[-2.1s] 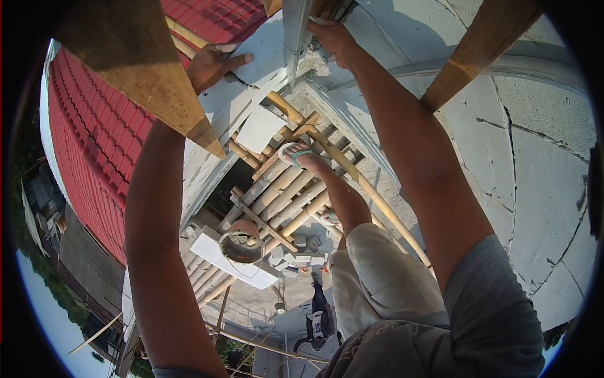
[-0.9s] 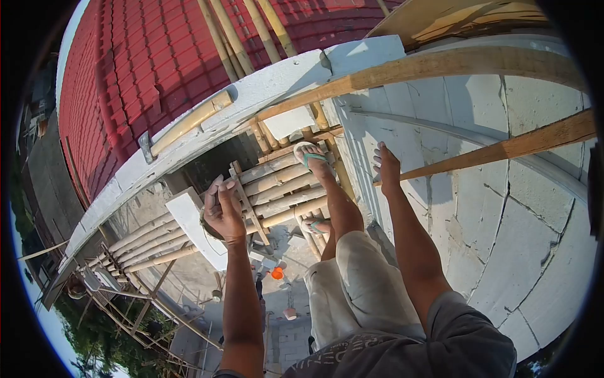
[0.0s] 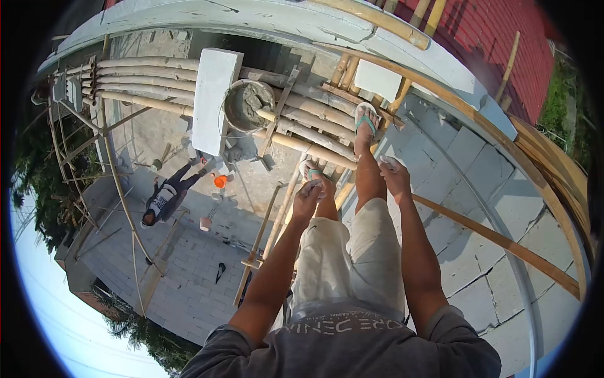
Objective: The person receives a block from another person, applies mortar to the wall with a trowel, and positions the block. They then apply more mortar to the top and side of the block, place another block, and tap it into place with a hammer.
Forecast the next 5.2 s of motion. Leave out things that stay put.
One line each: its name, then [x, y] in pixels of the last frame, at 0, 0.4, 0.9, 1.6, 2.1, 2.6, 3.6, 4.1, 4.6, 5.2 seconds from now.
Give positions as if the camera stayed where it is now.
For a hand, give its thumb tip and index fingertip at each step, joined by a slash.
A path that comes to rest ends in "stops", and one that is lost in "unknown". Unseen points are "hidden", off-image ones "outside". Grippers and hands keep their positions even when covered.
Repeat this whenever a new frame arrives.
thin white guide string: hidden hidden hidden hidden hidden hidden hidden hidden [519, 136] [497, 85]
left hand: [319, 184]/[320, 181] [303, 199]/[306, 196] [310, 199]/[312, 192] [327, 192]/[327, 187] [317, 196]/[317, 193] [314, 199]/[315, 194] [509, 171]/[507, 143] [488, 178]/[488, 168] [477, 178]/[483, 169] [500, 195]/[506, 185]
right hand: [380, 161]/[382, 157] [365, 164]/[367, 159] [430, 166]/[432, 162] [518, 153]/[519, 150] [496, 144]/[492, 139] [491, 152]/[489, 148] [522, 150]/[519, 148] [504, 166]/[494, 151] [545, 188]/[544, 181] [538, 223]/[540, 211]

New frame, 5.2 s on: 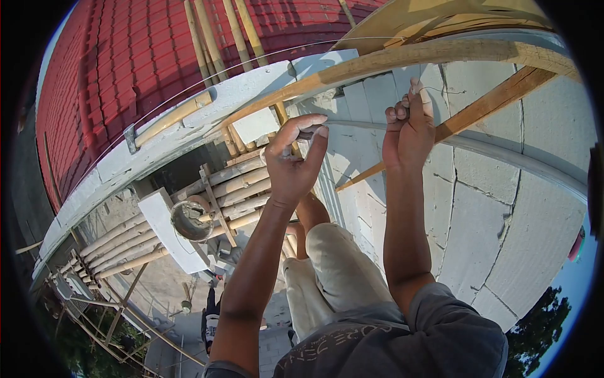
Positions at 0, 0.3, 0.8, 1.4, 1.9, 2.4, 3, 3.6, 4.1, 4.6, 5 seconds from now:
thin white guide string: [274, 52] [283, 53] [290, 52] [289, 53] [244, 64] [269, 13] [254, 151] stops
left hand: [325, 130]/[322, 117] [329, 100]/[321, 84] [388, 111]/[384, 89] [322, 66]/[320, 62] [349, 84]/[339, 61] [337, 104]/[312, 75] [246, 259]/[238, 256] [264, 277]/[264, 274] [253, 264]/[258, 260] [246, 238]/[238, 242] [241, 236]/[236, 239]
right hand: [418, 89]/[408, 79] [414, 104]/[409, 93] [398, 87]/[405, 86] [376, 73]/[381, 70] [362, 112]/[371, 94] [291, 160]/[300, 153] [254, 209]/[254, 203] [233, 190]/[235, 185] [221, 188]/[223, 185] [205, 222]/[200, 213] [196, 216]/[195, 203]

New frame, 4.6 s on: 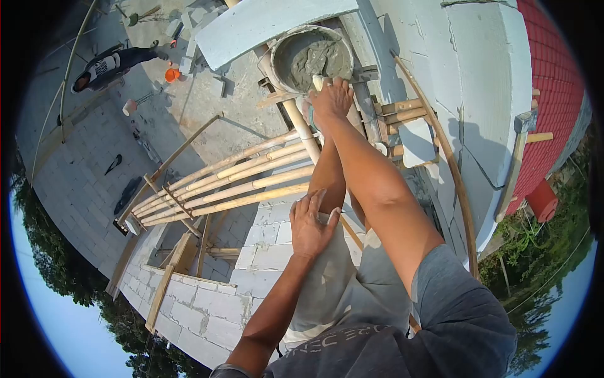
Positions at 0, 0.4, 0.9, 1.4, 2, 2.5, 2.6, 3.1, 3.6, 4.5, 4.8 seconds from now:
trowel with wooden handle: [317, 77] [333, 79] [326, 79] [364, 144] [471, 224] [481, 264] [478, 272] [481, 265] [476, 234] [407, 261] [441, 248]
left hand: [336, 209]/[322, 188] [342, 207]/[330, 188] [350, 213]/[338, 193] [338, 202]/[325, 186] [495, 179]/[523, 169] [489, 160]/[515, 155] [489, 161]/[516, 155] [485, 160]/[516, 155] [495, 148]/[513, 143] [497, 150]/[515, 148] [495, 144]/[513, 144]
right hand: [317, 89]/[327, 78] [335, 87]/[352, 81] [331, 102]/[343, 89] [371, 181]/[386, 164] [452, 230]/[455, 235] [491, 264]/[488, 253] [488, 274]/[484, 261] [485, 269]/[487, 259] [481, 239]/[478, 230] [393, 283]/[396, 277] [430, 254]/[428, 246]

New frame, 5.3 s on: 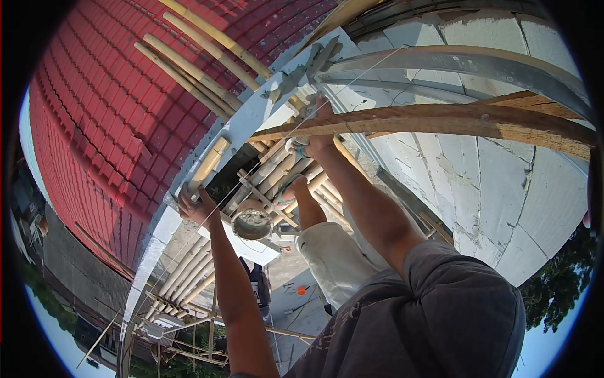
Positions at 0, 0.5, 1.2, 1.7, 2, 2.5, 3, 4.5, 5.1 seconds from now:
trowel with wooden handle: [316, 79] [319, 72] [293, 89] [324, 130] [322, 75] [343, 127] [326, 156] [249, 221] [252, 229]
hatchet-style hammer with wooden handle: [204, 166] [204, 166] [204, 166] [204, 166] [204, 166] [204, 166] [163, 209] [155, 240] [155, 240]
left hand: [199, 185]/[184, 181] [200, 186]/[185, 181] [199, 186]/[184, 183] [199, 185]/[185, 183] [200, 186]/[185, 183] [197, 188]/[181, 184] [165, 221]/[154, 213] [352, 206]/[339, 211] [346, 212]/[336, 215]
right hand: [315, 104]/[307, 112] [332, 67]/[319, 72] [298, 132]/[302, 122] [337, 154]/[342, 138] [310, 107]/[325, 94] [345, 143]/[354, 129] [341, 170]/[338, 156] [253, 222]/[249, 216] [264, 226]/[255, 214]

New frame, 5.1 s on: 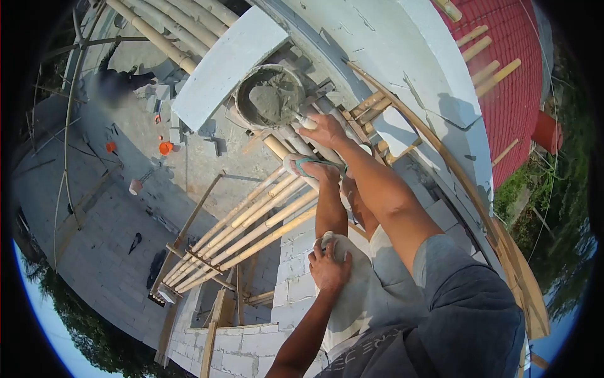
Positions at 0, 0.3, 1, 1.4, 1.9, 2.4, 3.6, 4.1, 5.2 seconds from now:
trowel with wooden handle: [280, 108] [317, 159] [466, 220] [472, 176] [470, 195] [475, 205] [457, 157] [465, 165] [283, 117]
left hand: [347, 252]/[333, 236] [332, 247]/[322, 231] [321, 238]/[310, 223] [323, 239]/[312, 225] [325, 239]/[314, 225] [324, 239]/[313, 225] [331, 241]/[318, 225] [333, 243]/[318, 225] [347, 248]/[331, 234]
right hand: [297, 132]/[306, 113] [350, 193]/[356, 171] [455, 247]/[455, 244] [477, 213]/[488, 203] [469, 232]/[479, 225] [466, 233]/[478, 224] [458, 194]/[473, 187] [455, 195]/[470, 188] [297, 146]/[298, 122]

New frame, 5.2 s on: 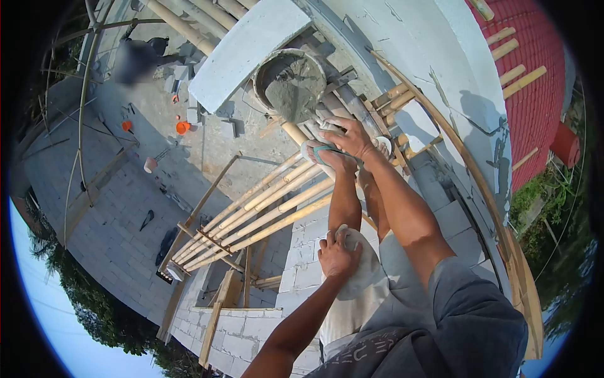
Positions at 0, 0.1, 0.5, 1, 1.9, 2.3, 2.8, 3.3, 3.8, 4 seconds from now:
trowel with wooden handle: [303, 104] [313, 114] [492, 139] [487, 171] [500, 176] [459, 141] [363, 112] [303, 97] stops
left hand: [358, 243]/[345, 227] [356, 243]/[343, 227] [349, 238]/[334, 219] [345, 236]/[333, 217] [348, 234]/[338, 216] [341, 231]/[334, 216] [333, 230]/[328, 228] [305, 227]/[306, 225] [280, 230]/[281, 228] [280, 216]/[281, 214]
right hand: [316, 135]/[319, 110] [345, 149]/[346, 131] [488, 195]/[499, 183] [478, 211]/[494, 203] [508, 209]/[508, 201] [471, 216]/[486, 186] [371, 151]/[378, 129] [357, 143]/[356, 137] [380, 157]/[378, 155] [383, 143]/[383, 140]

